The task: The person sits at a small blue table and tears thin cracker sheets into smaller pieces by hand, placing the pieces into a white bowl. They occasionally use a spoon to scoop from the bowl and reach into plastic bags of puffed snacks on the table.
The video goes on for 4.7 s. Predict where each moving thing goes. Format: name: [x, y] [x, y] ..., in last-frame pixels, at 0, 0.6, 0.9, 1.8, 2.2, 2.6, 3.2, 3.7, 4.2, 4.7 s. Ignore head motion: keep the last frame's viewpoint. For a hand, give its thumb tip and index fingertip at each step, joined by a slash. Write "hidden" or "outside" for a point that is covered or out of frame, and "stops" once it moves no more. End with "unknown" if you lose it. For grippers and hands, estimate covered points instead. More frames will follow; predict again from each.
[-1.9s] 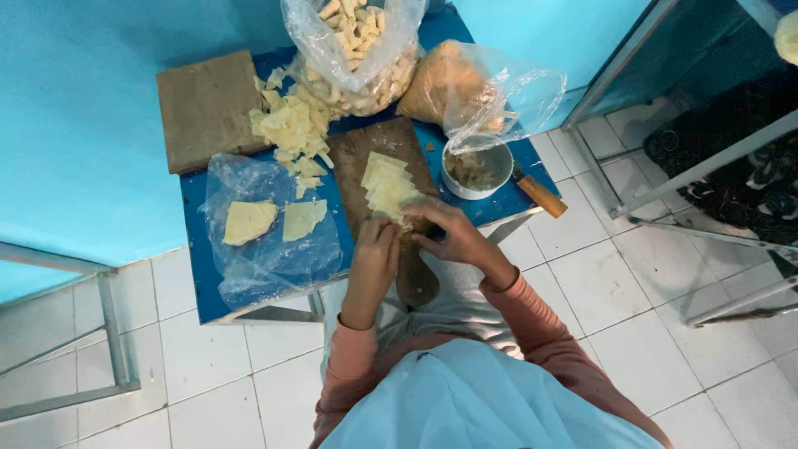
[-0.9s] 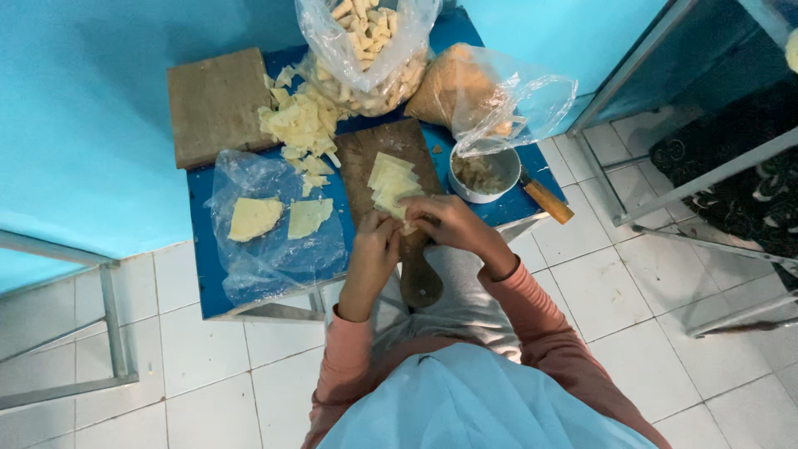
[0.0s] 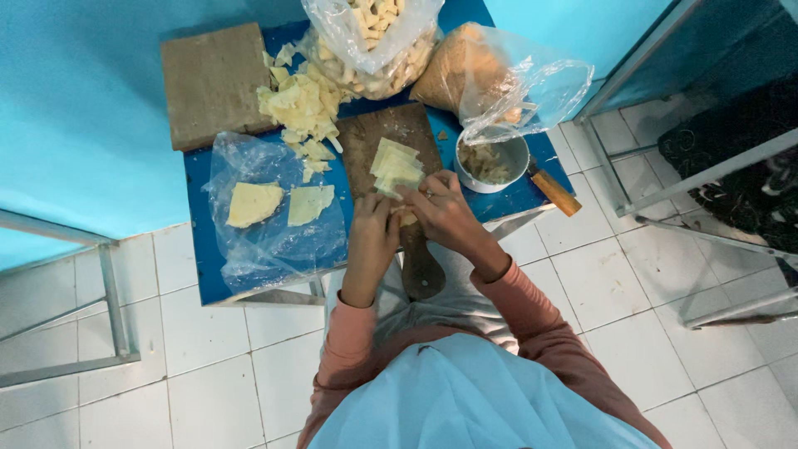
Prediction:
small plastic spoon: [519, 112] [519, 112] [519, 112] [519, 112] [519, 112] [519, 112] [519, 175] [535, 173] [569, 184] [483, 261]
thin yellow pastry sheet: [405, 216] [396, 240] [393, 228] [490, 179] hidden hidden hidden hidden hidden hidden
thin yellow pastry sheet: hidden hidden [392, 251] [392, 251] [392, 251] [392, 251] [392, 260] [397, 266] stops
left hand: [398, 214]/[396, 205] [388, 229]/[384, 221] [380, 259]/[360, 230] [349, 298]/[331, 279] [371, 289]/[357, 286] [401, 304]/[382, 300] [372, 303]/[365, 296] [372, 302]/[367, 298] [371, 310]/[364, 298] [368, 310]/[362, 298]
right hand: [411, 208]/[400, 189] [400, 229]/[386, 206] [402, 234]/[406, 207] [481, 194]/[536, 181] [526, 175]/[555, 139] [540, 171]/[554, 153] [523, 168]/[531, 153] [551, 163]/[577, 142] [619, 200]/[648, 185] [532, 273]/[548, 257]

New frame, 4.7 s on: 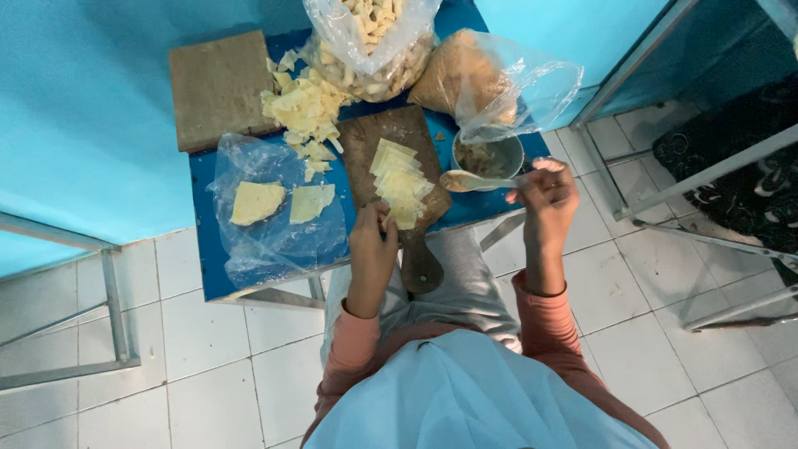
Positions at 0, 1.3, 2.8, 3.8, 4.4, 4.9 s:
small plastic spoon: [484, 182] [442, 208] [563, 164] [544, 106] stops
thin yellow pastry sheet: [405, 213] [418, 218] [415, 240] [430, 238] [417, 228] [417, 224]
left hand: [392, 219]/[387, 209] [402, 221]/[393, 205] [400, 243]/[391, 227] [407, 239]/[395, 216] [399, 230]/[399, 222] [410, 231]/[409, 219]
right hand: [524, 180]/[536, 166] [478, 209]/[491, 196] [602, 179]/[627, 169] [448, 242]/[456, 208] [434, 227]/[441, 192] [432, 224]/[443, 195]

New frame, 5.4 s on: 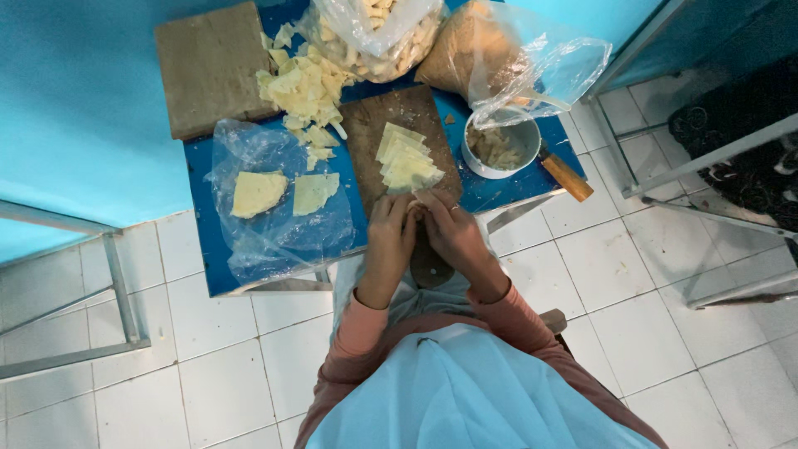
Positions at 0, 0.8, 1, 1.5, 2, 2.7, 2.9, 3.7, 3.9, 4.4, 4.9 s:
thin yellow pastry sheet: [415, 206] [414, 206] [418, 201] [417, 198] [418, 195] [417, 190] [414, 188] [411, 180] [410, 179] [408, 163] [417, 182]
left hand: [412, 212]/[413, 199] [415, 219]/[415, 198] [417, 214]/[417, 202] [413, 205]/[413, 198] [410, 199]/[411, 194] [407, 195]/[411, 189] [406, 193]/[408, 189] [403, 182]/[405, 176] [401, 174]/[401, 168] [397, 172]/[386, 158] [418, 193]/[400, 166]
right hand: [427, 211]/[420, 192] [428, 211]/[421, 180] [429, 212]/[426, 170] [426, 205]/[419, 172] [426, 208]/[418, 179] [429, 192]/[420, 150] [428, 190]/[415, 152] [420, 184]/[410, 164] [420, 187]/[408, 160] [426, 164]/[435, 127] [429, 192]/[435, 148]

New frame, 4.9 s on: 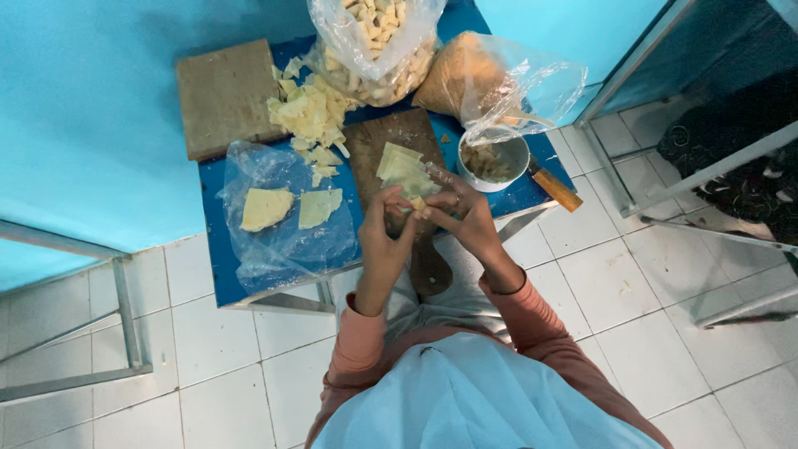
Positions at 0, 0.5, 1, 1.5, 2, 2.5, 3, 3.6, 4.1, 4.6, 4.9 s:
small plastic spoon: [516, 120] [516, 120] [516, 120] [522, 111] [522, 115] [542, 111] [469, 193] [432, 205] [437, 200] [550, 137] [526, 111]
thin yellow pastry sheet: hidden [415, 193] [415, 193] [415, 193] [416, 193] [414, 200] [411, 213] stops
left hand: [417, 213]/[399, 188] [396, 209]/[387, 199] [403, 213]/[393, 204] [403, 191]/[382, 172] [400, 199]/[392, 184] [396, 205]/[393, 190] [394, 217]/[388, 205] [394, 215]/[389, 204] [394, 216]/[389, 203] [396, 215]/[391, 201] [395, 213]/[396, 205]
right hand: [428, 213]/[433, 171] [436, 24]/outside [513, 108]/[525, 95] [526, 84]/[539, 67] [511, 101]/[532, 79] [569, 104]/[586, 95] [507, 187]/[521, 176] [464, 209]/[476, 196] [471, 202]/[485, 189] [587, 148]/[611, 136] [535, 137]/[555, 111]

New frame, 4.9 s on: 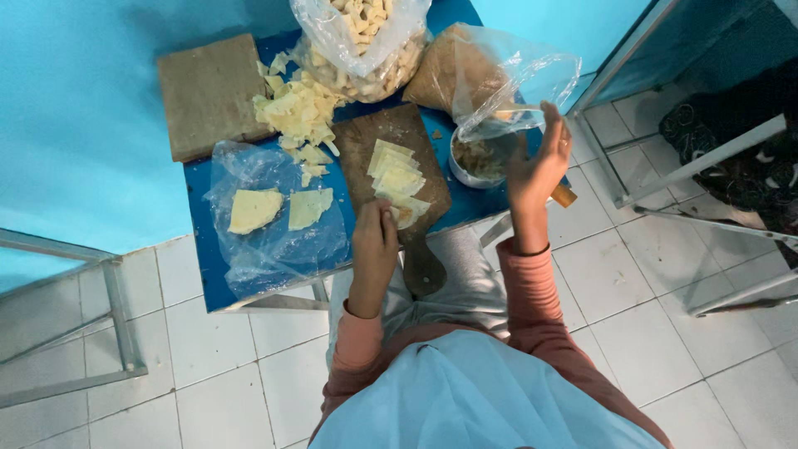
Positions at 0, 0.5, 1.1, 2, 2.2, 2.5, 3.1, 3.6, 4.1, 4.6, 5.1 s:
left hand: [387, 213]/[388, 205] [394, 218]/[392, 209] [396, 219]/[394, 207] [398, 219]/[399, 212] [397, 218]/[399, 210] [398, 219]/[399, 211] [404, 230]/[400, 213] [401, 223]/[400, 214] stops
right hand: [525, 134]/[544, 109] [424, 210]/[427, 182] [411, 217]/[409, 195] [414, 220]/[415, 191] [413, 217]/[412, 193] [411, 220]/[405, 196] [416, 219]/[401, 196] [419, 226]/[409, 202] [414, 218]/[406, 201] [412, 209]/[405, 191] [413, 214]/[404, 193]

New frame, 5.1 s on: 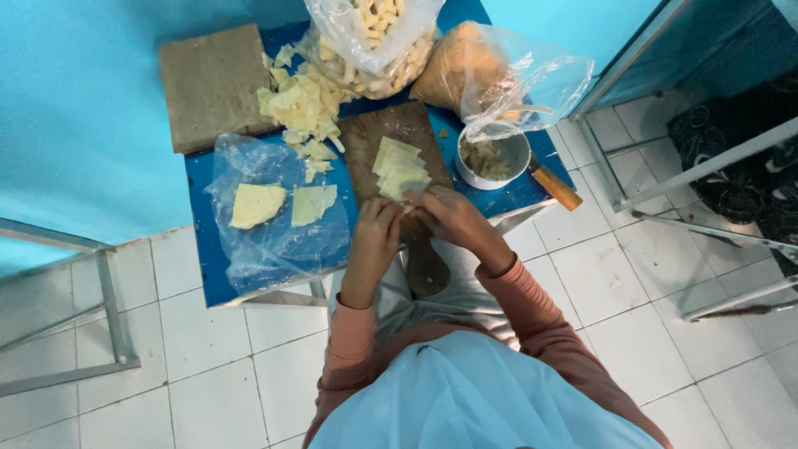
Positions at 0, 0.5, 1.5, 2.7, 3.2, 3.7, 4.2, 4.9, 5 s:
small plastic spoon: [524, 111] [524, 111] [524, 111] [524, 111] [524, 111] [524, 111] [518, 112] [544, 103] [554, 108]
thin yellow pastry sheet: [405, 206] [399, 205] [393, 197] [430, 194] hidden hidden hidden hidden hidden
thin yellow pastry sheet: hidden hidden hidden [407, 180] [407, 180] [407, 180] [404, 191] [417, 184] [423, 183]
left hand: [399, 216]/[399, 209] [393, 209]/[395, 205] [387, 204]/[388, 198] [395, 199]/[381, 182] [390, 189]/[373, 179] [393, 182]/[381, 174] [390, 196]/[378, 178] [417, 183]/[413, 167] [425, 180]/[419, 163]
right hand: [415, 213]/[407, 192] [409, 210]/[402, 197] [407, 199]/[394, 182] [445, 198]/[418, 163] [515, 102]/[519, 85] [540, 97]/[564, 84] [523, 82]/[546, 44] [563, 90]/[591, 83] [573, 97]/[603, 92]

